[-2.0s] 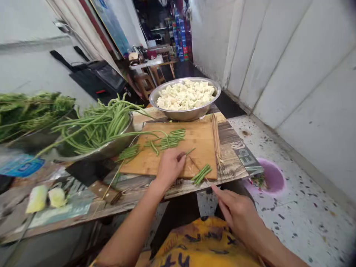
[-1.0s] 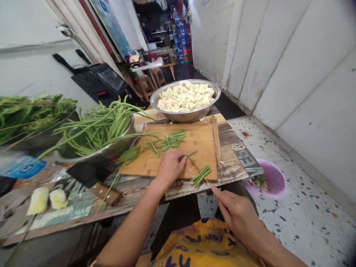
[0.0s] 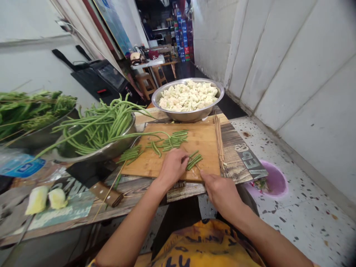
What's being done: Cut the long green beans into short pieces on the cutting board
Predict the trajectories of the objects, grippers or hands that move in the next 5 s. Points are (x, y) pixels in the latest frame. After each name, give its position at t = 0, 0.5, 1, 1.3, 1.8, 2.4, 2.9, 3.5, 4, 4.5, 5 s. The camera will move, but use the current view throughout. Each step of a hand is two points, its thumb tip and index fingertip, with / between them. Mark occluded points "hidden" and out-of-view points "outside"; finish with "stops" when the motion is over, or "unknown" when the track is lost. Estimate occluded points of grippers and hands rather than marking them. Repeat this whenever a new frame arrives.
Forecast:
bamboo skewer with green bean pieces: (194, 162) (194, 163) (197, 168) (198, 171) (200, 175) (200, 174) (199, 173) (193, 166) (192, 163) (197, 170) (197, 172)
left hand: (188, 159)/(190, 161) (172, 152)/(176, 151) (166, 150)/(169, 151) (179, 157)/(181, 156) (184, 157)/(186, 158) (184, 157)/(186, 157) (184, 157)/(186, 159) (184, 157)/(187, 160) (171, 152)/(174, 151) (170, 149)/(171, 150) (181, 154)/(182, 156)
right hand: (208, 182)/(201, 174) (209, 183)/(202, 174) (214, 190)/(205, 180) (216, 194)/(207, 183) (220, 199)/(210, 186) (220, 199)/(209, 186) (220, 198)/(208, 185) (210, 186)/(201, 177) (207, 183)/(200, 175) (214, 193)/(205, 183) (216, 196)/(206, 184)

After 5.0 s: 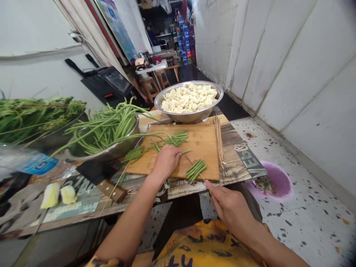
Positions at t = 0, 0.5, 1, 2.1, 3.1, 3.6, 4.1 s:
bamboo skewer with green bean pieces: (196, 171) (194, 170) (194, 170) (192, 167) (191, 163) (193, 166) (196, 170)
left hand: (181, 154)/(182, 156) (180, 154)/(182, 155) (180, 154)/(182, 157) (180, 155)/(181, 157) (165, 149)/(168, 146) (172, 147)/(172, 147) (180, 155)/(183, 156)
right hand: (214, 193)/(205, 182) (212, 192)/(203, 182) (212, 193)/(203, 182) (207, 188)/(199, 179) (207, 185)/(199, 175) (209, 187)/(201, 177) (216, 193)/(205, 183)

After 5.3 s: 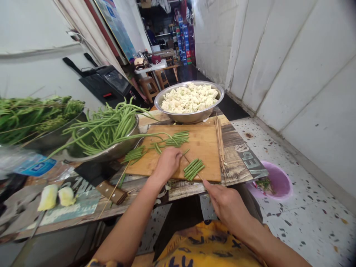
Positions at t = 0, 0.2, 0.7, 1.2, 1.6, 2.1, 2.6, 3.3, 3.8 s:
bamboo skewer with green bean pieces: (194, 169) (192, 168) (187, 158) (193, 165) (198, 167) (198, 171) (198, 169) (196, 168) (195, 167)
left hand: (180, 154)/(181, 158) (180, 154)/(181, 159) (179, 154)/(181, 158) (168, 148)/(171, 147) (183, 155)/(183, 156) stops
right hand: (211, 192)/(202, 182) (209, 190)/(201, 180) (201, 177)/(196, 173) (211, 189)/(202, 177) (215, 193)/(207, 181) (219, 197)/(208, 184) (217, 195)/(208, 183) (216, 194)/(205, 181) (214, 193)/(203, 181)

